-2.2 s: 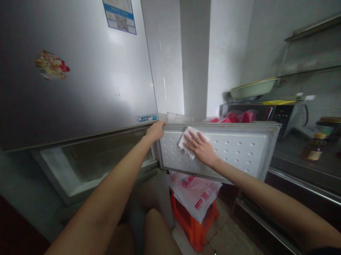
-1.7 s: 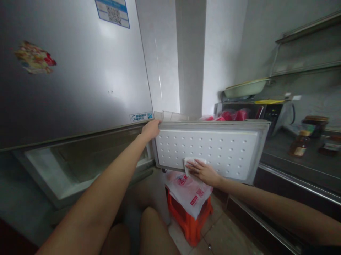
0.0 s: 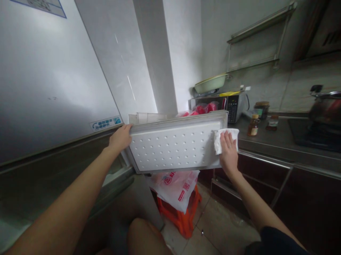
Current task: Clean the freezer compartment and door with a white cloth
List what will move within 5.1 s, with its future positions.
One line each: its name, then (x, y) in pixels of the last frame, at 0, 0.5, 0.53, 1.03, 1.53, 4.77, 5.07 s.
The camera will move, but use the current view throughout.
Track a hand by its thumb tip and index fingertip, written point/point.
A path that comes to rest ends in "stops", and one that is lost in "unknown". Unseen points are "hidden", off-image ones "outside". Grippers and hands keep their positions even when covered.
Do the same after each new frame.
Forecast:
white cloth: (225, 140) (225, 142) (225, 138) (224, 140) (219, 164) hidden (218, 179)
left hand: (129, 135)/(132, 125) (136, 131)/(134, 125) stops
right hand: (223, 148)/(222, 134) (222, 149)/(221, 135) (222, 145)/(221, 131) (222, 146)/(222, 134) (217, 169)/(222, 159) unknown

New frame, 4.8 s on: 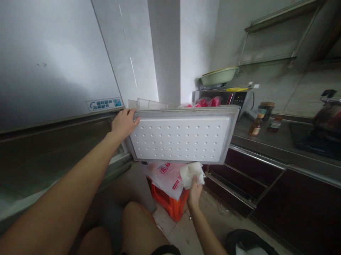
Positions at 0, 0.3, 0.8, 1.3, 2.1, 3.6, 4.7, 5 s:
white cloth: hidden (215, 173) (215, 175) (213, 167) (189, 168) (200, 167) (177, 153) (181, 133)

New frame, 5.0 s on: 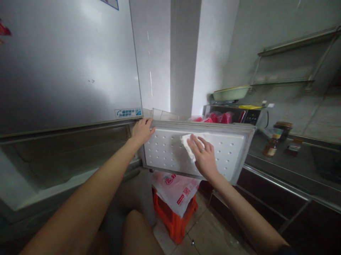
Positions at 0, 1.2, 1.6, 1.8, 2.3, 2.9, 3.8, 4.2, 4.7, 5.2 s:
white cloth: (194, 145) (180, 164) (174, 143) (175, 160) (187, 146) (192, 173) (192, 165) (198, 160) (201, 168) (208, 146)
right hand: (199, 152)/(189, 140) (177, 174)/(170, 171) (170, 150)/(162, 142) (172, 167)/(165, 160) (184, 153)/(176, 146) (189, 181)/(181, 178) (191, 171)/(183, 164) (196, 166)/(189, 159) (198, 171)/(195, 162) (203, 156)/(201, 141)

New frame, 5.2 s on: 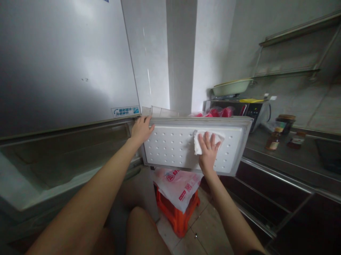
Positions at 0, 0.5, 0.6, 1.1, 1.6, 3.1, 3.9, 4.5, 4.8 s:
white cloth: (208, 142) (206, 175) (206, 175) (220, 137) (215, 171) (229, 160) (237, 131) (174, 133) (152, 131)
left hand: (154, 125)/(151, 118) (154, 125)/(151, 117) (154, 125)/(151, 117) (154, 125)/(151, 117) (154, 125)/(151, 117) (154, 125)/(151, 117) (151, 123)/(152, 117) (150, 120)/(151, 118) (150, 118)/(150, 120)
right hand: (203, 152)/(201, 137) (204, 180)/(200, 168) (204, 182)/(200, 170) (215, 148)/(212, 129) (212, 178)/(210, 164) (223, 170)/(222, 155) (228, 146)/(230, 124) (171, 138)/(165, 126) (141, 137)/(140, 130)

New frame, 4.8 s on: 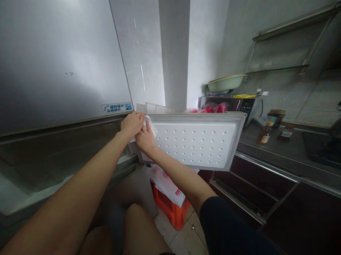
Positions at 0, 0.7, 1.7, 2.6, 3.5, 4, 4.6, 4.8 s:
white cloth: (146, 127) (185, 134) (148, 142) (225, 152) (151, 155) (216, 165) (178, 161) (154, 155)
right hand: (135, 135)/(134, 127) (184, 141)/(176, 131) (145, 147)/(139, 139) (220, 161)/(218, 147) (148, 161)/(142, 156) (214, 171)/(206, 161) (177, 166)/(170, 156) (152, 160)/(145, 152)

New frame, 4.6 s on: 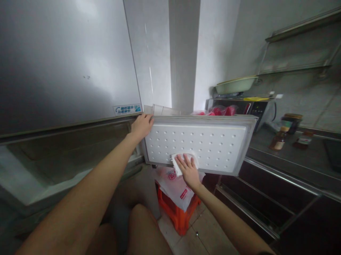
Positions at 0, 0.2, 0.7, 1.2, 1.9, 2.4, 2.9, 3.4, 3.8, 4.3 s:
white cloth: (184, 164) (161, 157) (171, 163) (220, 168) (229, 130) (164, 129) (149, 130) (204, 131) (246, 129) (243, 153)
left hand: (153, 120)/(153, 116) (153, 120)/(153, 116) (153, 120)/(153, 116) (148, 123)/(152, 116) (147, 123)/(152, 115) (150, 114)/(150, 118) (149, 113)/(148, 118) (151, 115)/(149, 120) stops
right hand: (183, 169)/(176, 159) (158, 162)/(152, 153) (171, 170)/(163, 164) (221, 174)/(215, 162) (222, 141)/(221, 122) (162, 135)/(158, 124) (144, 136)/(141, 130) (204, 138)/(195, 125) (238, 141)/(238, 121) (236, 162)/(243, 148)

